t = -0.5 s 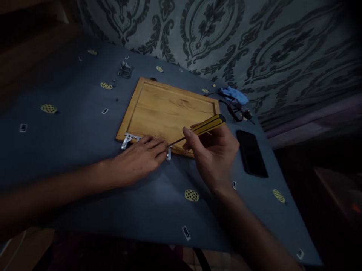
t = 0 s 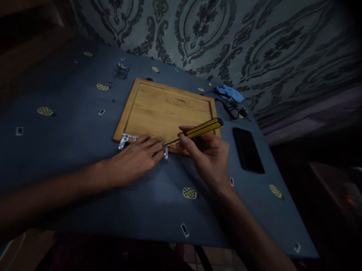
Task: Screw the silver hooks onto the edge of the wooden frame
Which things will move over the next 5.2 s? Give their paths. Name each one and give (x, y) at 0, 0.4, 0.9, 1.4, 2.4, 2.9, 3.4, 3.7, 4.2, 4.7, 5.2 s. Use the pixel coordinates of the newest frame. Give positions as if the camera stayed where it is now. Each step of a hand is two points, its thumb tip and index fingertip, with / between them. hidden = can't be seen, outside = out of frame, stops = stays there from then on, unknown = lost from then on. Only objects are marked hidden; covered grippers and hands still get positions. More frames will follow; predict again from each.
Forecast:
yellow and black screwdriver: (197, 131) (192, 126) (223, 150) (201, 137) (195, 134) (197, 131) (197, 128) (197, 129) (197, 129) (191, 122) (189, 120)
left hand: (157, 158)/(164, 151) (157, 159)/(163, 152) (153, 158)/(165, 151) (155, 159)/(164, 151) (182, 140)/(178, 136) (207, 142)/(196, 140) (202, 136)/(194, 136) (200, 135)/(194, 136) (198, 135)/(191, 134) (194, 128)/(206, 117) (196, 125)/(208, 116)
right hand: (177, 136)/(179, 130) (169, 131)/(176, 133) (186, 144)/(188, 142) (178, 139)/(182, 137) (177, 139)/(180, 143) (174, 145)/(178, 145) (162, 165)/(164, 144) (162, 160)/(165, 145) (161, 160)/(165, 146) (162, 159)/(166, 146) (163, 159)/(168, 148)

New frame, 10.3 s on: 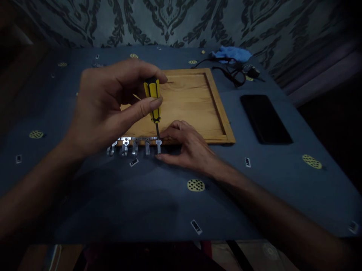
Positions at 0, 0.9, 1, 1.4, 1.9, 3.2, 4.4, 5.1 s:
left hand: (167, 102)/(172, 84) (165, 107)/(171, 85) (164, 108)/(172, 84) (168, 110)/(172, 89) (165, 112)/(174, 86) (168, 109)/(176, 89) (165, 105)/(172, 75) (164, 112)/(182, 91)

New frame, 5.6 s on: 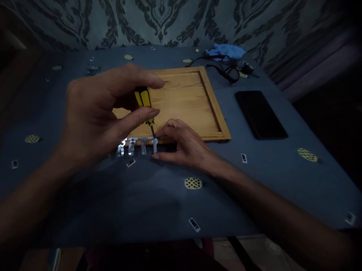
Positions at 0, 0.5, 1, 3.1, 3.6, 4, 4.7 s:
yellow and black screwdriver: (146, 108) (145, 111) (140, 104) (139, 101) (146, 109) (150, 112) (143, 100)
left hand: (158, 108)/(165, 88) (156, 113)/(166, 97) (146, 110)/(156, 78) (152, 103)/(155, 81) (156, 114)/(163, 94) (159, 114)/(173, 89) (151, 102)/(162, 71)

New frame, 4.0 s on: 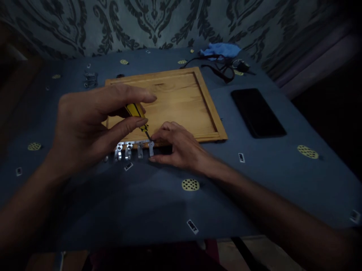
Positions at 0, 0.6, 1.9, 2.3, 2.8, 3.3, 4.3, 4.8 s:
yellow and black screwdriver: (139, 119) (131, 108) (136, 114) (136, 114) (137, 115) (129, 110) (136, 115) (137, 116)
left hand: (148, 121)/(158, 97) (140, 109)/(146, 80) (147, 110)/(151, 90) (147, 111)/(147, 88) (147, 117)/(155, 92) (139, 110)/(139, 83) (146, 117)/(151, 96) (148, 121)/(148, 108)

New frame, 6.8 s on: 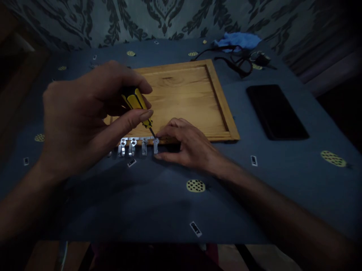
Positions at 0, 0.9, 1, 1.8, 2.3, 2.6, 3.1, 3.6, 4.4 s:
yellow and black screwdriver: (140, 108) (144, 112) (143, 112) (144, 111) (138, 108) (136, 107) (138, 118) stops
left hand: (154, 112)/(151, 96) (154, 117)/(157, 101) (154, 117)/(157, 101) (157, 111)/(150, 102) unknown

